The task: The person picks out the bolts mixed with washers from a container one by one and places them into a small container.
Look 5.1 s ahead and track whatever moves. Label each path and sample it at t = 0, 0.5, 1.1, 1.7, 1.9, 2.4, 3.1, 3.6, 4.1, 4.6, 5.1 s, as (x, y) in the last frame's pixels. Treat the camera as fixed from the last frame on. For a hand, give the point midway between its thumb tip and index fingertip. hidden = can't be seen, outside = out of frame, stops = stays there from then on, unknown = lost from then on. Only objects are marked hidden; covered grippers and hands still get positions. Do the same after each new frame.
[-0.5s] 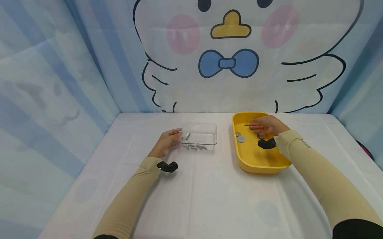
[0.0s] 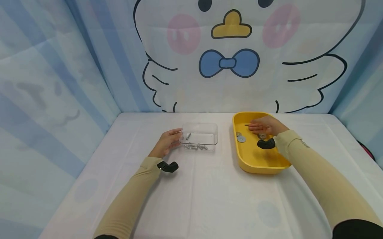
small metal bolt: (248, 125) (248, 125) (248, 125) (243, 125) (238, 127) hidden hidden hidden (236, 126) (229, 117) (215, 114)
right hand: (253, 122) (252, 122) (252, 122) (251, 121) (246, 121) (238, 124) (235, 126) (235, 125) (236, 121) (230, 112) (215, 109)

